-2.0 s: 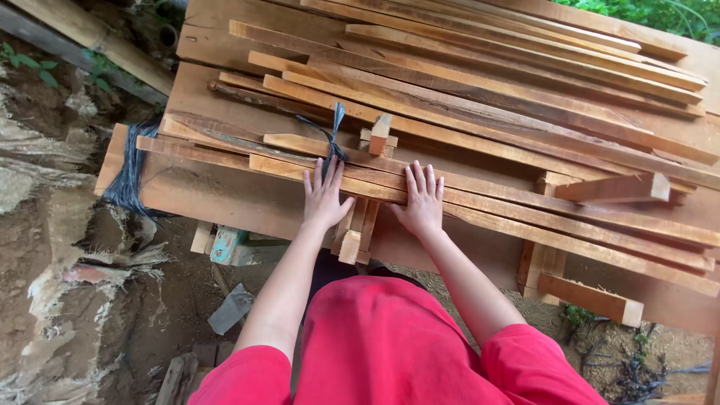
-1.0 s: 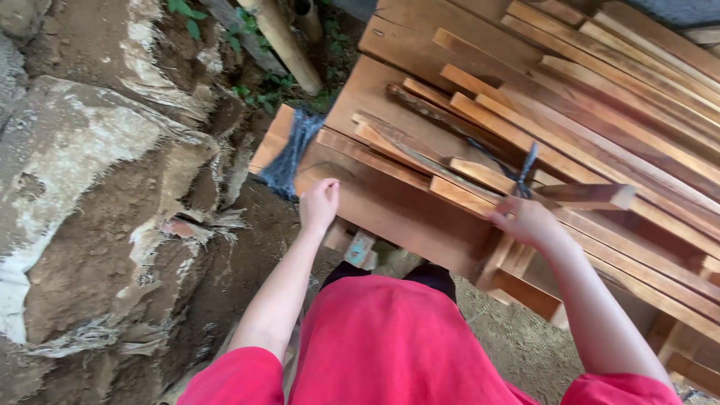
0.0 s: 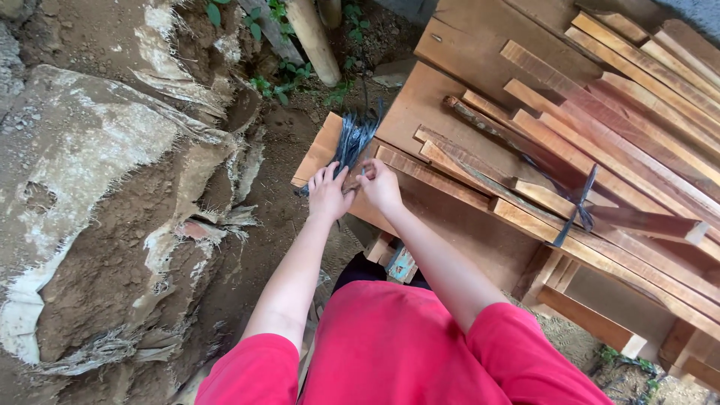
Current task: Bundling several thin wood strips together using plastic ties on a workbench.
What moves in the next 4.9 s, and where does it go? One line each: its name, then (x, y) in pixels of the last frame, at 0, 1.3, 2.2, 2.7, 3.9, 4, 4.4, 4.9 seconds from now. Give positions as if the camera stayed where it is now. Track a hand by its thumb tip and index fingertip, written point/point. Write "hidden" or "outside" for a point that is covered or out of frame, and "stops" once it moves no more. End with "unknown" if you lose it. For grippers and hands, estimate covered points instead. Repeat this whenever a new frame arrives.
black plastic tie strand: (362, 171) (641, 265) (685, 292) (688, 295) (700, 304) (698, 305) (673, 330) (660, 335)
left hand: (353, 191)/(347, 169) (620, 271)/(606, 256) (620, 317)/(657, 280) (619, 316)/(659, 281) (626, 320)/(664, 284) (646, 329)/(663, 285) (676, 299)/(673, 309) (639, 374)/(626, 372)
right hand: (358, 180)/(363, 166) (640, 282)/(631, 277) (696, 320)/(696, 318) (700, 322)/(699, 318) (706, 325)/(706, 323) (703, 327)/(702, 324) (683, 372)/(681, 366) (669, 340)/(656, 333)

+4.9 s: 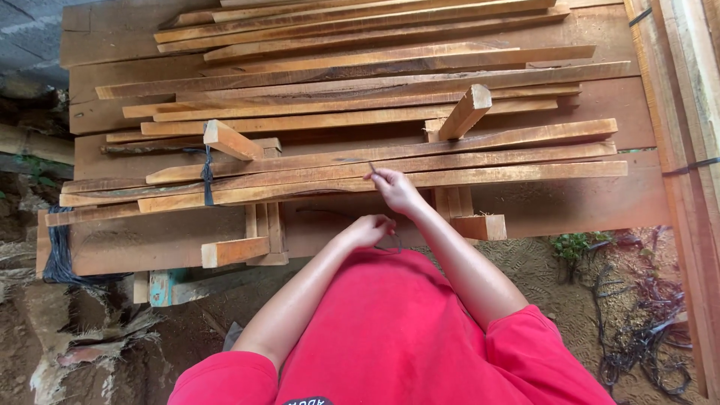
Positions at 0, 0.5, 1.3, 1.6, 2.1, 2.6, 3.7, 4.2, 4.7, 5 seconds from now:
black plastic tie strand: (375, 180) (387, 211) (394, 261) (395, 253) (390, 259) (381, 231) (381, 129) (393, 129) (389, 144) (396, 185)
left hand: (390, 224)/(393, 229) (355, 172)/(357, 166) (388, 159)/(376, 168) (377, 158)/(366, 168) (379, 168)/(376, 174) (384, 132)/(386, 139) (388, 76)/(396, 85) (403, 105)/(409, 112) (385, 140)/(391, 142) (385, 122)/(394, 131)
right hand: (374, 179)/(367, 181) (388, 204)/(384, 214) (383, 210)/(379, 210) (383, 213)/(381, 215) (376, 209)/(379, 214) (381, 221)/(381, 224) (385, 193)/(394, 209) (390, 134)/(389, 142) (388, 137)/(385, 140) (406, 203)/(412, 217)

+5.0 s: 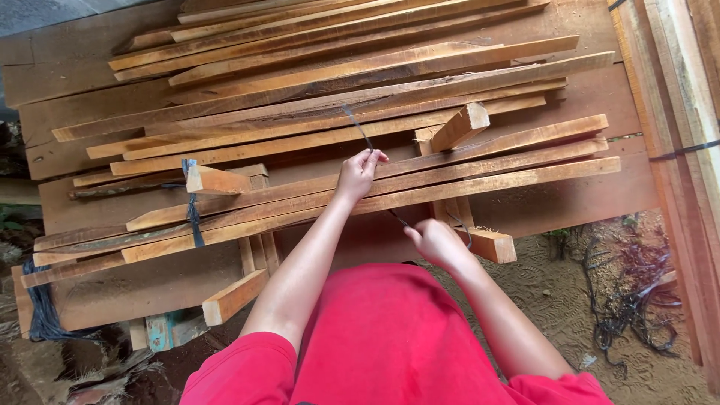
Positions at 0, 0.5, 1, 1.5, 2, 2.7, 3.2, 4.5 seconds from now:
black plastic tie strand: (396, 215) (393, 203) (383, 173) (381, 153) (390, 147) (381, 135) (381, 140) (375, 137)
left hand: (378, 152)/(388, 160) (372, 159)/(384, 169) (379, 161)/(388, 172) (376, 141)/(385, 146) (381, 127)/(389, 120) (386, 139)/(389, 151) (379, 133)/(390, 136) (330, 88)/(347, 91)
right hand: (409, 232)/(415, 244) (408, 194)/(405, 216) (422, 88)/(390, 100) (387, 173)/(386, 171) (395, 173)/(391, 171) (374, 91)/(366, 94) (391, 161)/(382, 163) (376, 146)/(375, 146)

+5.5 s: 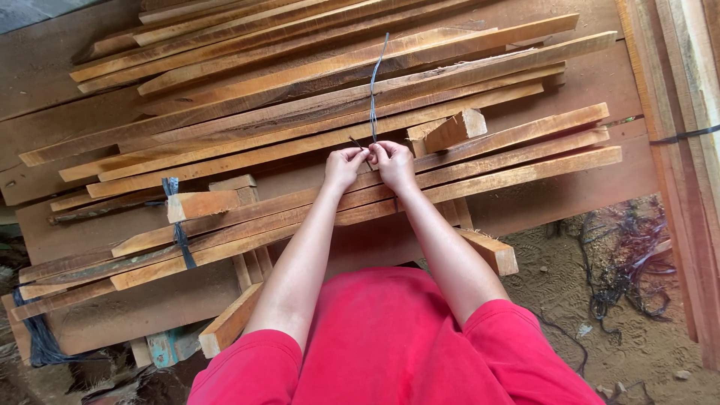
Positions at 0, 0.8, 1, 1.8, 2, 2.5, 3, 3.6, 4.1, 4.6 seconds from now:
left hand: (368, 152)/(369, 150) (370, 151)/(373, 148) (358, 143)/(361, 137) (369, 129)/(373, 150) (367, 130)/(376, 140) (377, 149)/(375, 146) (374, 149)/(374, 149) (376, 149)/(375, 148) (371, 143)/(371, 144) (368, 140)/(367, 147)
right hand: (376, 147)/(368, 148) (379, 134)/(372, 134) (377, 142)/(373, 140) (371, 141)/(371, 157) (376, 140)/(371, 156) (380, 135)/(376, 146) (378, 153)/(376, 138) (386, 160)/(379, 161) (384, 141)/(377, 141) (389, 184)/(391, 194)

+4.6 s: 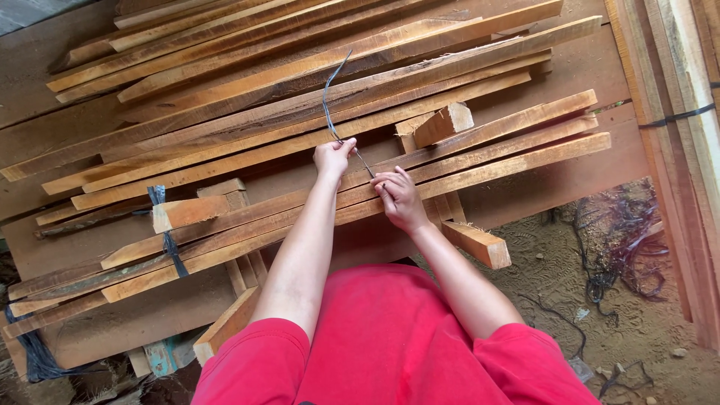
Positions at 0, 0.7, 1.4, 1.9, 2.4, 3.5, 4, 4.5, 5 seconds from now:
black plastic tie strand: (353, 151) (367, 162) (365, 156) (363, 155) (363, 153) (361, 154) (360, 158) (354, 147) (350, 132)
left hand: (355, 141)/(354, 148) (366, 161)/(369, 160) (366, 147)/(370, 159) (365, 151)/(371, 157) (363, 143)/(369, 151) (362, 146)/(369, 152) (360, 147)/(368, 155) (351, 134)/(359, 141) (339, 100)/(348, 108)
right hand: (376, 186)/(379, 196) (370, 188)/(375, 195) (372, 188)/(375, 195) (371, 190)/(376, 197) (370, 192)/(375, 201) (367, 185)/(368, 196) (384, 165)/(375, 171) (368, 145)/(366, 131) (361, 148)/(360, 155)

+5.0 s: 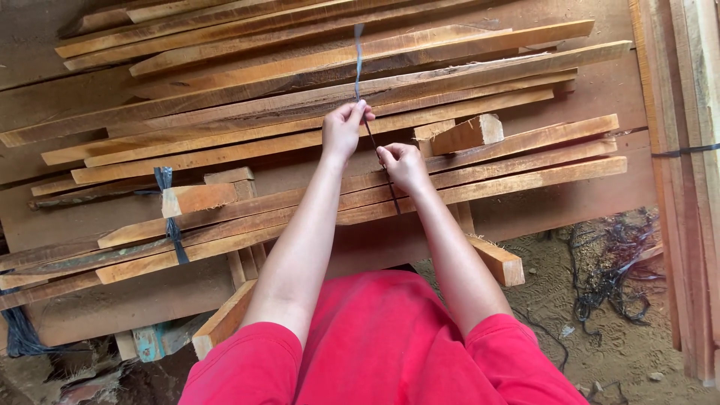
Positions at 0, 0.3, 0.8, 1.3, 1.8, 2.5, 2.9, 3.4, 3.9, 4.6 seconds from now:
black plastic tie strand: (370, 135) (381, 133) (386, 150) (380, 151) (384, 155) (382, 153) (377, 162) (380, 160) stops
left hand: (364, 102)/(372, 110) (366, 98)/(375, 95) (374, 165)/(379, 160) (379, 159)/(380, 157) (377, 160)/(379, 158) (369, 151)/(369, 153) (367, 142)/(363, 147) (377, 140)/(375, 144) (376, 147)/(373, 147) (374, 141)/(371, 142)
right hand: (379, 152)/(377, 158) (381, 155)/(377, 158) (386, 155)/(382, 158) (387, 159)/(378, 152) (387, 168)/(385, 169) (389, 167)/(381, 167) (391, 182)/(389, 181) (393, 182)/(392, 180) (386, 182)/(388, 180) (386, 192)/(392, 191)

